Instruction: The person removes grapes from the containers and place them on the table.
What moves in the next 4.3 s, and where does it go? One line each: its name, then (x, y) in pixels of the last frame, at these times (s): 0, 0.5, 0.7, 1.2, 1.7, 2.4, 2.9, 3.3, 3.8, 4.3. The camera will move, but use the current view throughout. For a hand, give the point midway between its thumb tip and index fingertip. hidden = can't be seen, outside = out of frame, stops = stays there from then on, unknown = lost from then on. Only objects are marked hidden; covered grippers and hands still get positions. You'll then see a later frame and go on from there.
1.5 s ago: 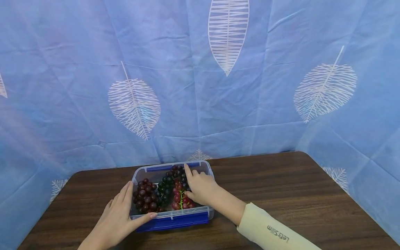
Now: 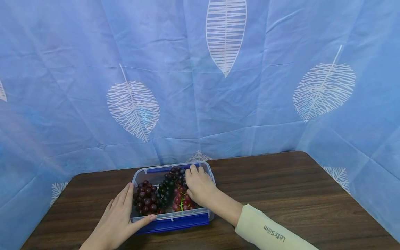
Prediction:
dark blue-purple grape bunch: (188, 181) (187, 181) (187, 180) (187, 176) (193, 168) (206, 158) (218, 153) (227, 155) (231, 162) (234, 172)
right hand: (193, 182) (192, 180) (190, 177) (189, 171) (195, 161) (208, 148) (221, 144) (230, 146) (235, 152) (237, 162)

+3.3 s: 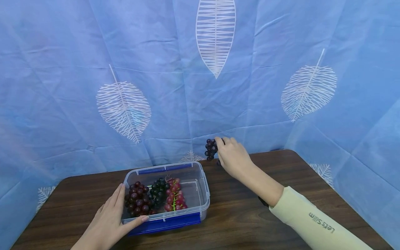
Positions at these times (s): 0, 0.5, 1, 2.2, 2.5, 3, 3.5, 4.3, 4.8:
dark blue-purple grape bunch: (218, 154) (223, 161) (225, 171) (235, 181) (236, 182) (237, 187) (242, 190) stops
right hand: (221, 145) (226, 152) (228, 161) (238, 174) (240, 177) (239, 182) (233, 181) (211, 176) (188, 176)

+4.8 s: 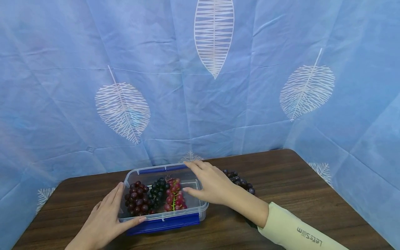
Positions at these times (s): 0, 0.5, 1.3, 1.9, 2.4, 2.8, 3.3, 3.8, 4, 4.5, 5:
dark maroon grape bunch: (138, 199) (138, 199) (138, 199) (138, 199) (135, 198) (136, 198) (139, 197) (144, 191) (146, 190) (151, 185) (163, 176)
right hand: (187, 176) (165, 183) (142, 193) (136, 197) (134, 200) (137, 200) (142, 192) (148, 184) (150, 183) (152, 175) (165, 165)

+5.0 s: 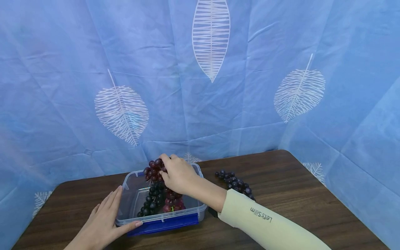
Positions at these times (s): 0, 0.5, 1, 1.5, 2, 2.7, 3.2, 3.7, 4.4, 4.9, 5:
dark maroon grape bunch: (162, 177) (183, 166) (199, 159) (216, 155) (234, 156) (254, 160) (264, 168) (269, 178) (272, 181) stops
right hand: (164, 165) (184, 153) (201, 146) (218, 143) (236, 144) (257, 148) (267, 156) (273, 165) (273, 169) stops

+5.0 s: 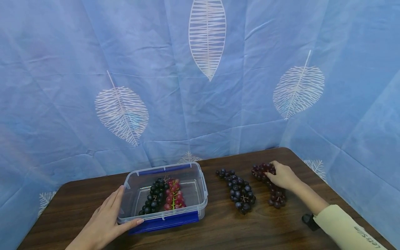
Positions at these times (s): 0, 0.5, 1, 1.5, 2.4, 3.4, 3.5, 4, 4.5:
right hand: (273, 168) (270, 166) (259, 161) (244, 158) (202, 164) (174, 185) (174, 186) (172, 191) (171, 192)

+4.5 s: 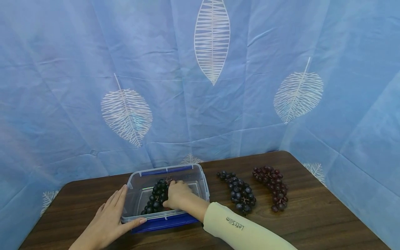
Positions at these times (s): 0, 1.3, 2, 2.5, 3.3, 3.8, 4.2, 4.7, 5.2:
light red grape bunch with green stem: (174, 196) (174, 196) (175, 194) (177, 187) (184, 180) (191, 178) (201, 178) (214, 182) (230, 190)
right hand: (173, 193) (176, 191) (177, 191) (178, 182) (185, 171) (190, 171) (201, 170) (214, 175) (229, 182)

